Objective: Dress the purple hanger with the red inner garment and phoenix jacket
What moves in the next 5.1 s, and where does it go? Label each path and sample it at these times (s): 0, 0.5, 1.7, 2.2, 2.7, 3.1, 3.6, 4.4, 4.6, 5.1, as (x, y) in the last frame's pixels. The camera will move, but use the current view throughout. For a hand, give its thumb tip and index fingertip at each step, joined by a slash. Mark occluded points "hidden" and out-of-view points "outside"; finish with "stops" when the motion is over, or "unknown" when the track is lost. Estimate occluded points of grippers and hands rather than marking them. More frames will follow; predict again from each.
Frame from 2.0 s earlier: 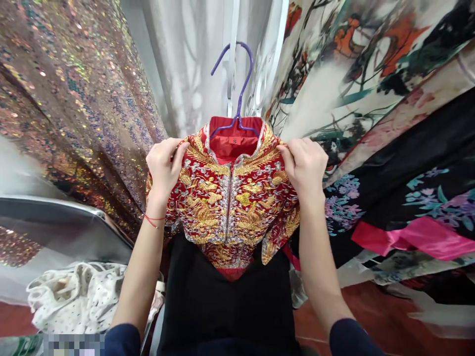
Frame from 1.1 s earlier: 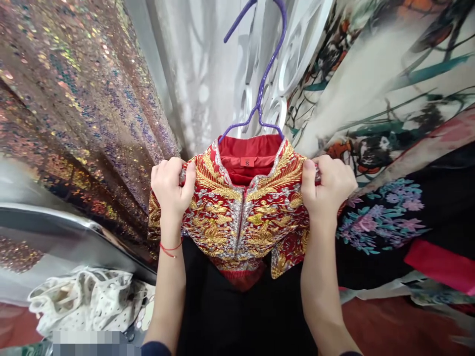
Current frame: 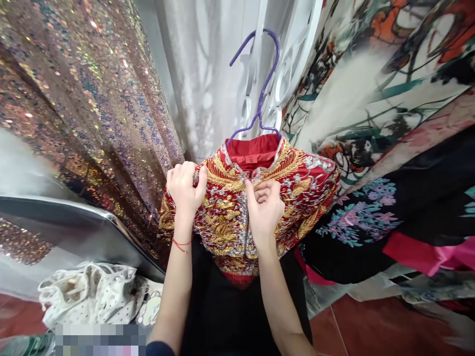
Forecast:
red and gold embroidered phoenix jacket: (243, 198) (242, 197) (250, 190) (247, 193) (249, 194) (252, 195) (252, 190) (270, 207) (280, 215) (353, 239)
red inner garment with silver embroidery: (239, 270) (239, 270) (239, 270) (239, 270) (239, 270) (239, 270) (239, 270) (231, 222) (233, 227) (239, 240)
left hand: (203, 167)/(199, 178) (203, 167)/(199, 176) (240, 233)/(235, 240) (234, 238)/(229, 253) (237, 241)/(233, 256) (222, 239)/(229, 258) (214, 212)/(203, 199) (195, 166)/(185, 165) (196, 168)/(186, 165) (185, 166)/(175, 163)
right hand: (248, 180)/(256, 190) (248, 180)/(247, 195) (236, 236)/(240, 252) (232, 245)/(231, 244) unknown

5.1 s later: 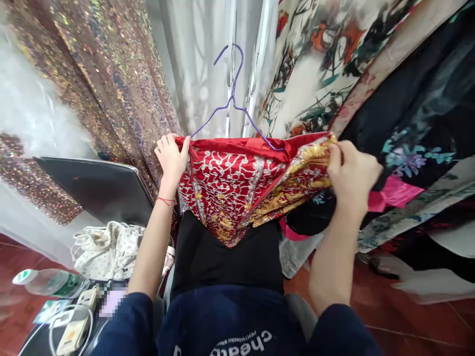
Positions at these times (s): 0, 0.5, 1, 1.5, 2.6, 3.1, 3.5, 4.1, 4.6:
red and gold embroidered phoenix jacket: (297, 178) (244, 215) (233, 253) (238, 274) (219, 254) (243, 250) (263, 233) (158, 160) (103, 176)
red inner garment with silver embroidery: (226, 190) (228, 175) stops
left hand: (187, 135)/(180, 136) (269, 280)/(263, 230) (209, 232)/(213, 228) (212, 281)/(227, 258) (223, 246)/(224, 259) (237, 258)/(257, 219) (207, 238)/(210, 234) (114, 153)/(117, 145) (15, 179)/(32, 166)
right hand: (329, 146)/(329, 150) (258, 227)/(250, 221) (249, 230)/(240, 217) (263, 222)/(263, 223) (252, 261)/(263, 250) (281, 250)/(279, 239) unknown

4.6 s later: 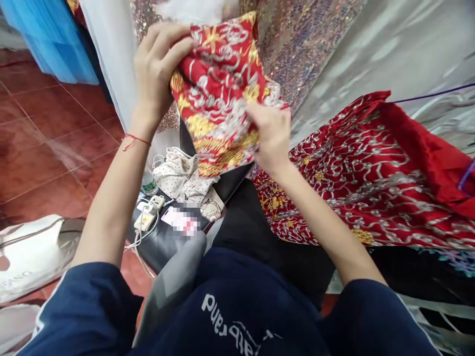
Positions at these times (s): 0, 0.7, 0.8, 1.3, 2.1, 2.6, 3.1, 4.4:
red and gold embroidered phoenix jacket: (221, 97) (230, 97) (235, 95) (220, 97) stops
red inner garment with silver embroidery: (364, 178) (364, 178) (364, 178) (371, 170) (441, 166) (408, 169) (439, 162) (454, 164)
left hand: (192, 52)/(195, 45) (219, 99)/(224, 80) (260, 106)/(269, 89) (373, 96)/(362, 89) (397, 123)/(365, 125) (391, 122)/(363, 126) (380, 125)/(362, 126) (381, 126)/(362, 126)
right hand: (249, 125)/(240, 108) (239, 177)/(225, 167) (258, 184)/(247, 176) (389, 193)/(383, 185) (381, 160)/(365, 169) (445, 223)/(420, 232) (386, 156)/(379, 154) (377, 157)/(372, 153)

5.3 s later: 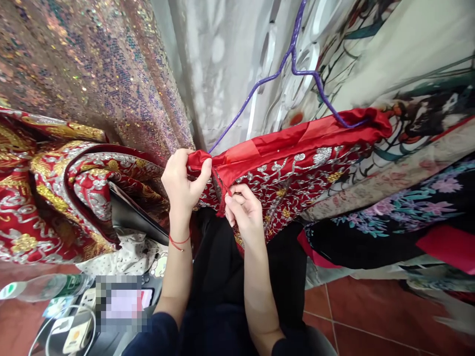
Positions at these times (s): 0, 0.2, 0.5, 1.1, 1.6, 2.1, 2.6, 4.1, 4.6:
red inner garment with silver embroidery: (278, 178) (280, 178) (273, 180) (272, 181) (275, 183) (276, 181) (276, 178) (263, 189) (255, 203)
left hand: (208, 159)/(199, 162) (211, 160)/(199, 164) (215, 167)/(197, 168) (201, 171)/(197, 162) (193, 172)/(196, 162) (227, 179)/(196, 165) (218, 169)/(198, 172) (180, 164)/(190, 154) (177, 173)/(174, 175)
right hand: (225, 196)/(228, 199) (224, 198)/(229, 206) (234, 203)/(238, 214) (260, 202)/(258, 224) (208, 184)/(212, 189) (209, 183)/(218, 186) (213, 183)/(211, 194) (347, 132)/(363, 115) (367, 150)/(347, 154)

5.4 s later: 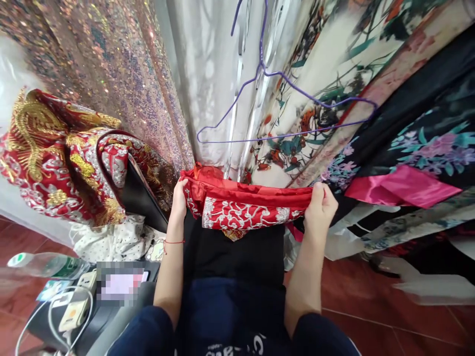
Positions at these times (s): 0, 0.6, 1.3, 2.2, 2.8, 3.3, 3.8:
red inner garment with silver embroidery: (241, 206) (251, 216) (244, 229) (254, 253) (248, 222) (200, 201) (137, 174)
left hand: (186, 180)/(189, 181) (190, 199)/(191, 192) (204, 237)/(206, 221) (271, 263)/(250, 227) (224, 189)/(240, 170) unknown
right hand: (319, 184)/(313, 200) (342, 187)/(334, 205) (329, 188)/(315, 204) (347, 192)/(331, 209) (334, 217)/(298, 225) unknown

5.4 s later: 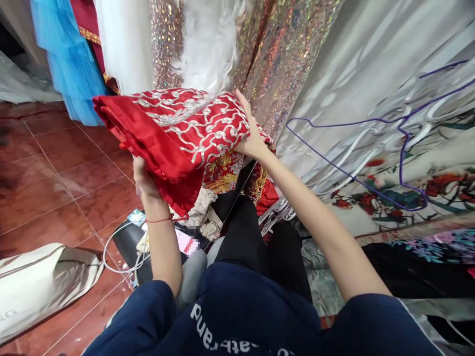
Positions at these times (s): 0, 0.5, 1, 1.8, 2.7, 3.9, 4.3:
red inner garment with silver embroidery: (182, 133) (235, 142) (327, 213) (323, 209) (343, 211) (328, 197) (322, 199)
purple wire hanger: (405, 121) (405, 121) (405, 121) (405, 121) (405, 121) (411, 108) (409, 109)
right hand: (216, 141)/(227, 92) (243, 168)/(229, 154) (335, 223)/(340, 204) (358, 233)/(363, 240) (421, 239)/(397, 229) (394, 157)/(387, 152) (390, 159)/(384, 154)

